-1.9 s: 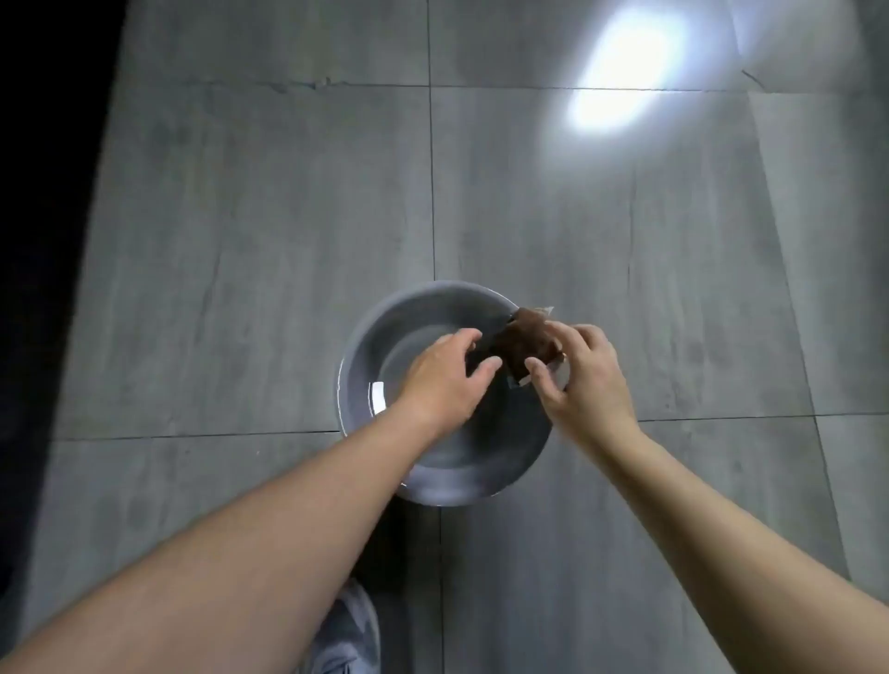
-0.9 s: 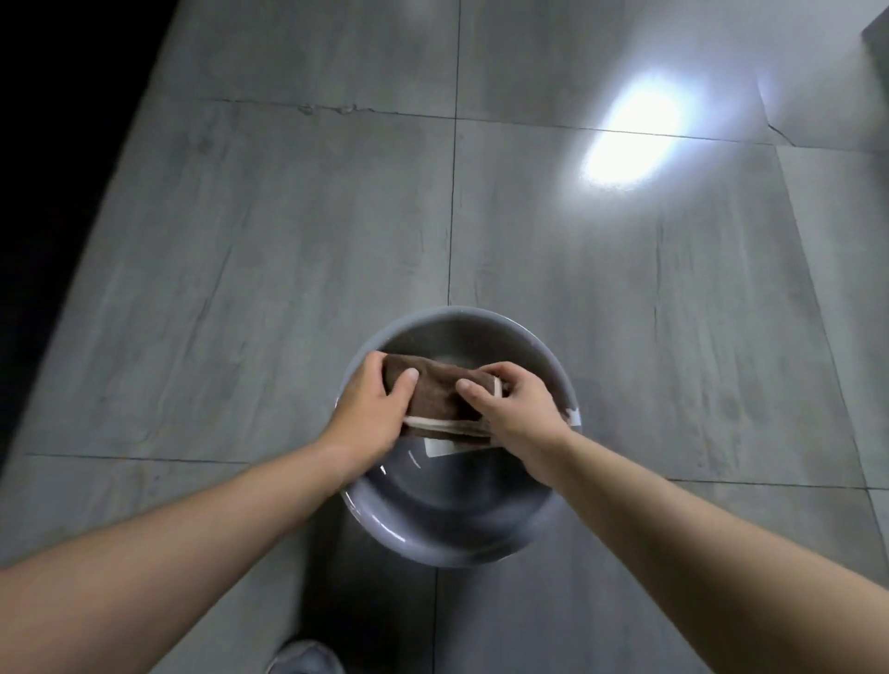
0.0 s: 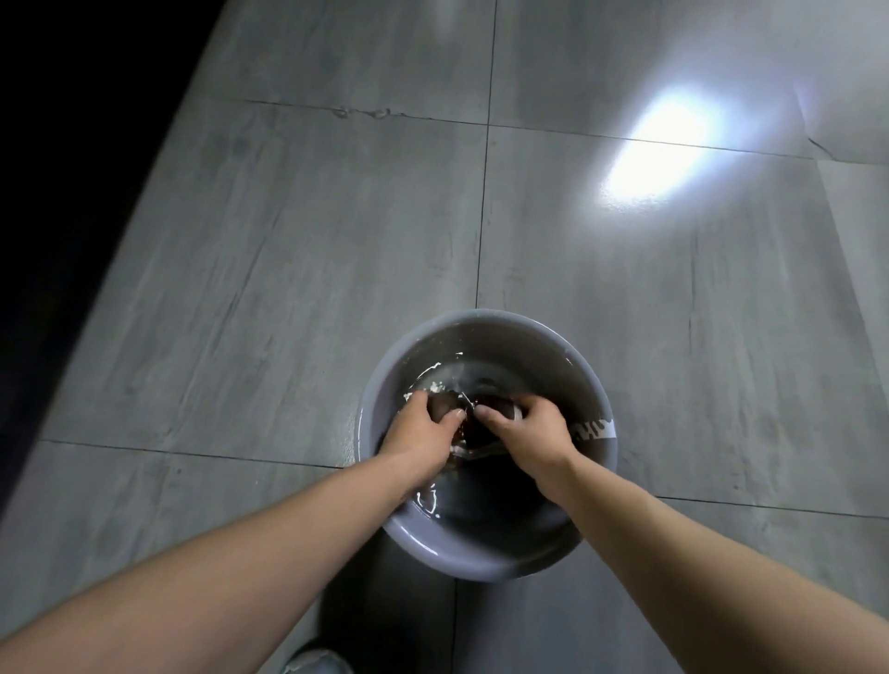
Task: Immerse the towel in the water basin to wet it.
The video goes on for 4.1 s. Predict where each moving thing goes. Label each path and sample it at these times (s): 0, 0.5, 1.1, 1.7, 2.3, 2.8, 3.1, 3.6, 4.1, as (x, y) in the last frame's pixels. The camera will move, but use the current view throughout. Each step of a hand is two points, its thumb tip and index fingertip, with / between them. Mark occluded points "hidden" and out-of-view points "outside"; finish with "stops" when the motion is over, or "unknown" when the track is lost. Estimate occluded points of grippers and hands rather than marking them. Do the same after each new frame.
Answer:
brown towel with grey trim: (469, 421) (478, 425) (481, 428) (476, 401) (481, 411) (473, 422) (475, 430) (481, 404) (472, 429)
left hand: (462, 405)/(447, 399) (475, 376)/(472, 401) (476, 367)/(470, 393) (457, 412)/(473, 379) (472, 358)/(475, 400) (453, 366)/(470, 391) (456, 370)/(477, 400) (480, 353)/(473, 388) (451, 373)/(466, 419)
right hand: (476, 409)/(484, 402) (481, 375)/(465, 387) (479, 373)/(468, 391) (490, 385)/(500, 383) (478, 381)/(480, 401) (472, 372)/(472, 406) (475, 380)/(473, 412) (478, 364)/(481, 383) (476, 395)/(485, 417)

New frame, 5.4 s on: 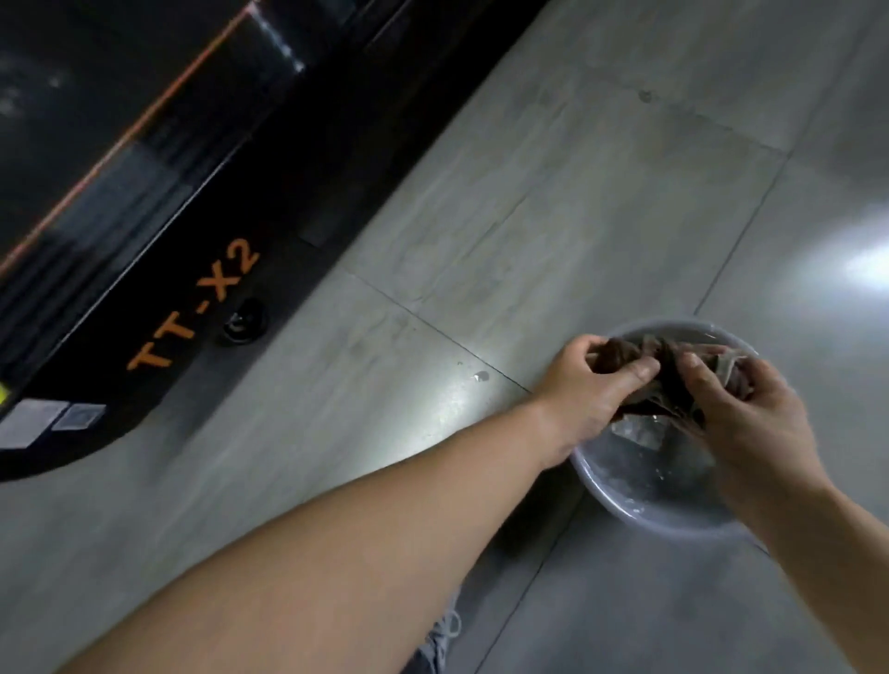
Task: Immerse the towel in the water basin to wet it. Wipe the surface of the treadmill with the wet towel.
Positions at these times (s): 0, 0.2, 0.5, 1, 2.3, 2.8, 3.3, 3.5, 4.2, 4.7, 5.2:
brown towel with grey trim: (667, 378) (563, 302) (166, 137) outside outside outside outside outside outside outside outside
left hand: (654, 365)/(622, 354) (540, 287)/(515, 283) (127, 120)/(144, 136) outside outside outside outside outside outside outside outside
right hand: (687, 352)/(684, 355) (577, 262)/(579, 276) (152, 112)/(158, 105) outside outside outside outside outside outside outside outside

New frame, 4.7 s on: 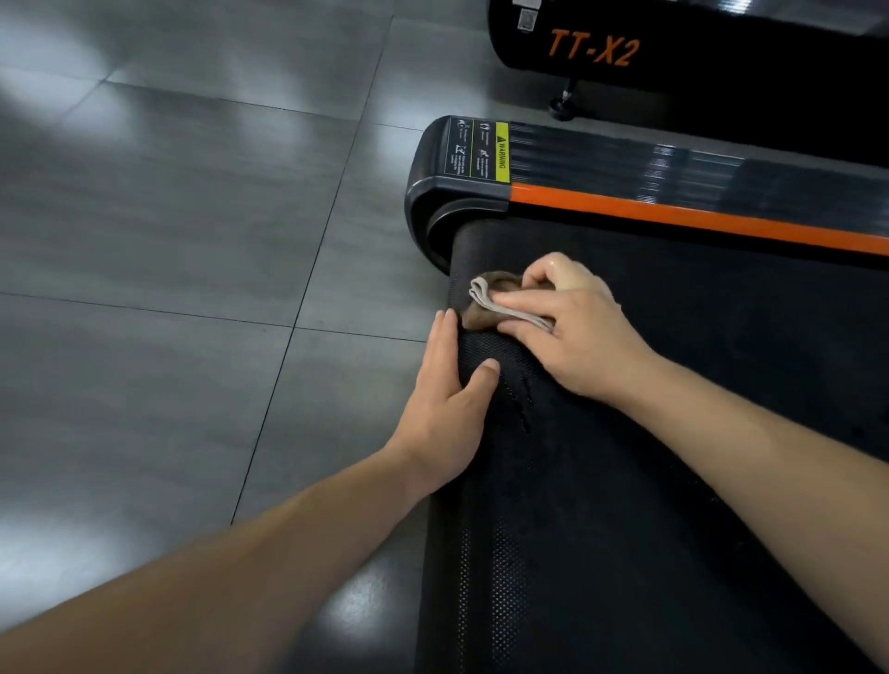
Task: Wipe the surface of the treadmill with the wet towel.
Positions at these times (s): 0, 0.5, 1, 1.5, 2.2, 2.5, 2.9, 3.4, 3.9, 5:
brown towel with grey trim: (517, 303) (489, 259) (508, 316) (502, 334) (562, 459) (573, 359) (578, 252) (575, 280) (609, 328) (638, 388)
left hand: (490, 358)/(448, 305) (491, 383)/(446, 327) (489, 463)/(462, 395) (501, 532)/(449, 428) (509, 539)/(444, 428) (535, 406)/(485, 323) (556, 368)/(516, 294) (565, 371)/(521, 295) (551, 361)/(520, 296) (534, 458)/(496, 371)
right hand: (499, 320)/(485, 296) (461, 259)/(453, 245) (479, 321)/(467, 303) (470, 340)/(463, 320) (545, 472)/(521, 436) (552, 370)/(542, 338) (555, 250)/(554, 222) (555, 284)/(547, 259) (592, 338)/(574, 311) (613, 398)/(597, 383)

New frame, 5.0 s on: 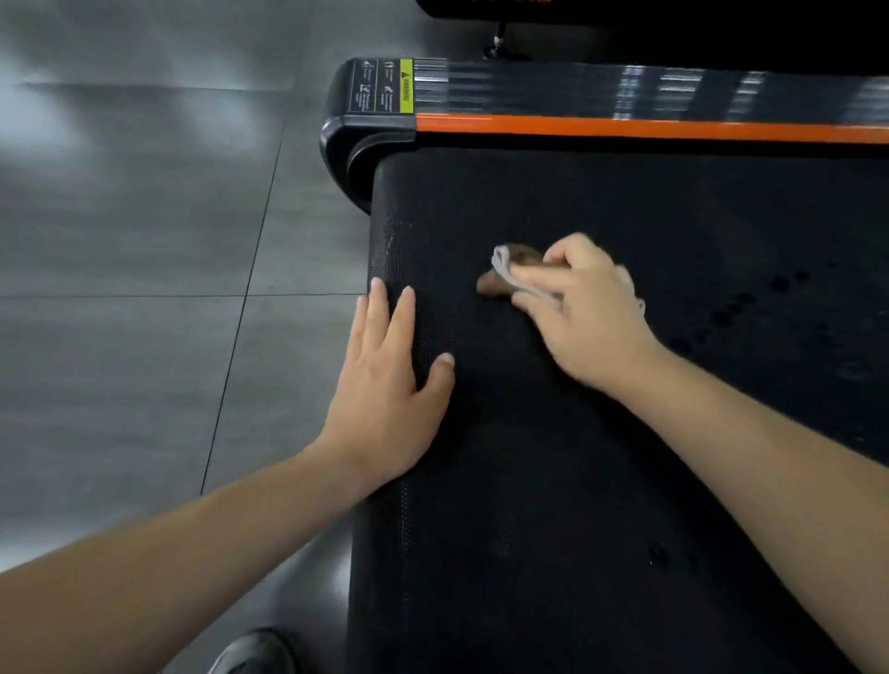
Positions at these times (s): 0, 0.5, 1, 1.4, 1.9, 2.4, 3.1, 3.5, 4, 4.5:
brown towel with grey trim: (535, 277) (506, 418) (448, 416) (436, 490) (443, 524) (436, 516) (571, 598) (627, 640) outside outside
left hand: (443, 349)/(403, 279) (413, 415)/(374, 338) (396, 474)/(360, 385) (365, 468)/(359, 411) (385, 544)/(363, 458) (358, 448)/(370, 407) (468, 442)/(460, 363) (470, 446)/(464, 367) (448, 459)/(451, 387) (454, 457)/(454, 386)
right hand: (515, 289)/(499, 279) (489, 438)/(464, 400) (431, 437)/(408, 407) (414, 512)/(384, 485) (432, 539)/(401, 510) (424, 539)/(395, 506) (573, 615)/(524, 581) (626, 659)/(576, 626) outside outside

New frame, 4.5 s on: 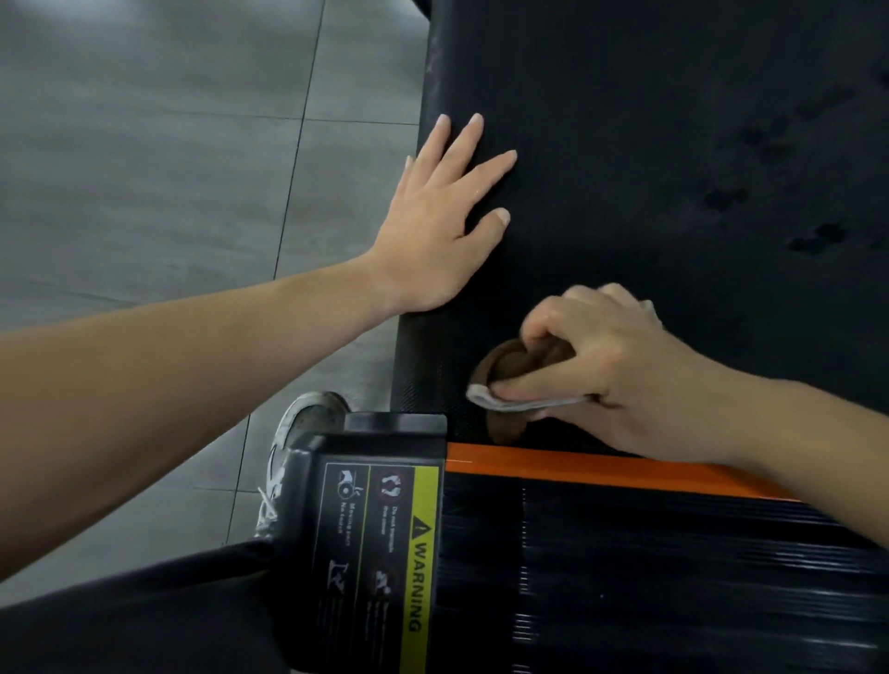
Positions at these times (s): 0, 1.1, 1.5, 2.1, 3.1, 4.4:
brown towel with grey trim: (528, 385) (666, 323) (652, 279) (710, 81) (663, 43) outside
left hand: (497, 212)/(504, 157) (567, 174)/(576, 117) (562, 170)/(570, 118) (572, 125)/(567, 65) (611, 67)/outside (640, 58)/outside
right hand: (520, 395)/(487, 389) (655, 351)/(625, 323) (634, 306)/(612, 268) (684, 79)/(691, 59) (642, 51)/(640, 25) outside

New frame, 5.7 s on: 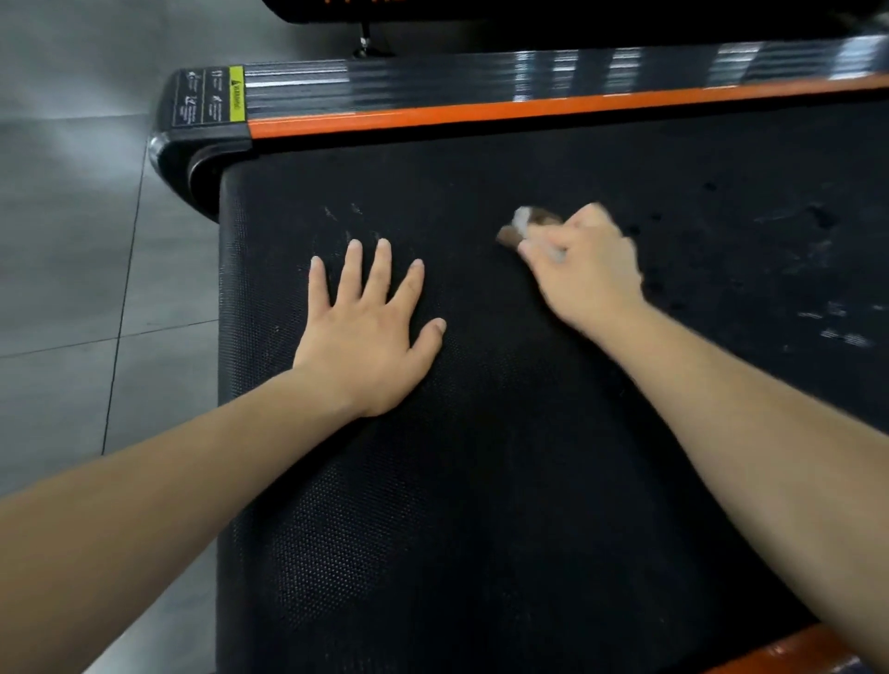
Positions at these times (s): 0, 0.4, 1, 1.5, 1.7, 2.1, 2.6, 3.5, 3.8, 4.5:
brown towel with grey trim: (545, 233) (556, 259) (561, 374) (654, 385) (572, 532) (596, 593) (617, 626) (706, 477) (710, 472) (640, 258)
left hand: (438, 316)/(414, 256) (462, 359)/(433, 291) (467, 379)/(450, 312) (494, 426)/(471, 354) (492, 424)/(467, 353) (511, 454)/(482, 372) (513, 470)/(484, 384) (572, 382)/(538, 322) (589, 383)/(540, 319) (559, 328)/(524, 277)
right hand: (522, 237)/(520, 232) (533, 264)/(539, 255) (555, 391)/(533, 366) (643, 398)/(627, 363) (571, 561)/(536, 512) (589, 626)/(554, 588) (605, 664)/(569, 629) (716, 511)/(671, 489) (719, 503)/(673, 483) (626, 269)/(612, 250)

